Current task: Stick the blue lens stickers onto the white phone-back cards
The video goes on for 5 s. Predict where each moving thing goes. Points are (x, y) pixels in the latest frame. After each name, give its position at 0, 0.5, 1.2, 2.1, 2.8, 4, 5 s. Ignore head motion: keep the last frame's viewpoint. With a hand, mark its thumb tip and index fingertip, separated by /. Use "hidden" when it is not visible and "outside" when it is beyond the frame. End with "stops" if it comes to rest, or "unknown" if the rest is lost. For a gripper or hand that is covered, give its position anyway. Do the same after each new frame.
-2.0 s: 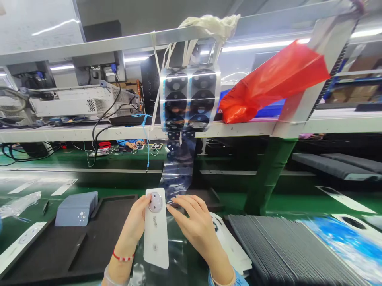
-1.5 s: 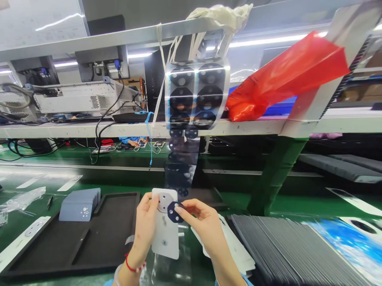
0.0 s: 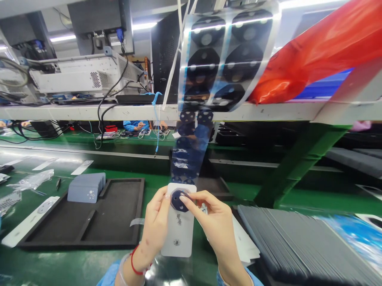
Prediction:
left hand: (172, 191)/(180, 189) (172, 191)/(178, 188) (171, 191)/(179, 189) (171, 191)/(179, 189) (171, 191)/(180, 190) (181, 196)/(179, 187) (185, 199)/(185, 189)

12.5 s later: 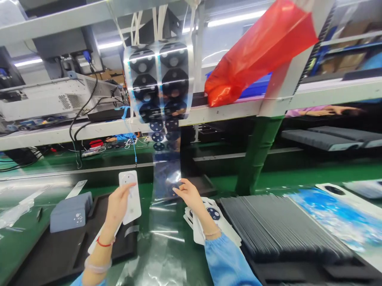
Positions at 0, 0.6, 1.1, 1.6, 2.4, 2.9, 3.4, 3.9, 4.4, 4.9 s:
white phone-back card: (130, 197) (154, 205) (155, 205) (155, 211) (156, 220) (170, 219) (173, 227) stops
round blue lens sticker: hidden (162, 196) (160, 198) (160, 196) (172, 211) (173, 204) stops
left hand: (129, 188)/(133, 182) (155, 189)/(157, 193) (156, 192)/(158, 196) (158, 197)/(159, 204) (148, 203)/(136, 185) (165, 210)/(166, 201) (164, 211)/(169, 196) stops
right hand: (172, 187)/(177, 182) (175, 190)/(182, 170) (166, 200)/(156, 198) (162, 204)/(154, 199) (170, 208)/(174, 203) (172, 205)/(176, 200) (173, 206)/(177, 202) (173, 203)/(176, 200) stops

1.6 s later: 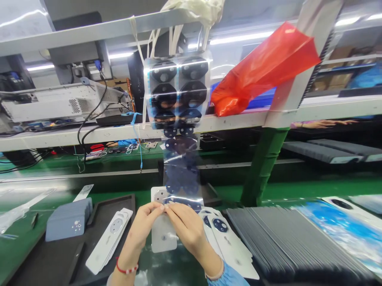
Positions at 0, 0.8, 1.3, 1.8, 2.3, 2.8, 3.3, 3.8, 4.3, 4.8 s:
white phone-back card: (163, 220) (165, 230) (180, 230) (185, 238) (187, 238) (186, 239) (185, 239) (180, 226) (187, 236) (177, 221)
round blue lens sticker: (169, 204) (184, 221) (185, 213) (186, 217) (186, 215) (185, 215) (184, 214) (179, 210) (182, 215) (175, 202)
left hand: (166, 206)/(166, 213) (158, 212)/(143, 192) (176, 220)/(175, 209) (175, 221)/(178, 205) (179, 220)/(178, 205) (177, 221)/(177, 204) (177, 221)/(177, 204) (174, 215)/(171, 210) (189, 222)/(177, 217) (174, 204)/(172, 201)
right hand: (171, 213)/(163, 207) (182, 217)/(185, 212) (185, 214)/(187, 209) (185, 215)/(188, 211) (185, 212)/(187, 209) (185, 212)/(187, 209) (184, 211)/(187, 208) (183, 212)/(183, 203) (186, 201)/(184, 215) (168, 227)/(180, 196)

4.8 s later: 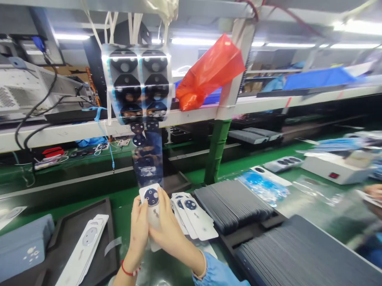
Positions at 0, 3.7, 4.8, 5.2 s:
stack of stickered phone-back cards: (192, 217) (195, 238) (199, 236) (205, 237)
left hand: (152, 199)/(149, 196) (190, 241)/(165, 206) (195, 252)/(185, 204) (199, 251)/(198, 216)
right hand: (148, 222)/(157, 190) (181, 221)/(184, 213) (212, 263)/(203, 223) (212, 254)/(208, 236)

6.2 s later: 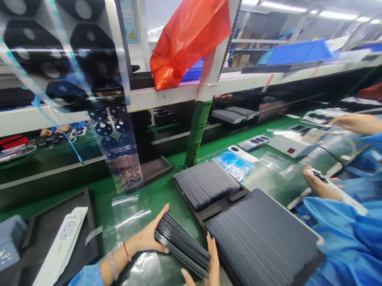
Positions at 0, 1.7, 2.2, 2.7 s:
stack of stickered phone-back cards: (183, 245) (168, 236) (161, 215) (162, 213)
left hand: (169, 258)/(167, 205) (164, 273)/(161, 228) (153, 214)/(151, 216) (147, 202)/(157, 209)

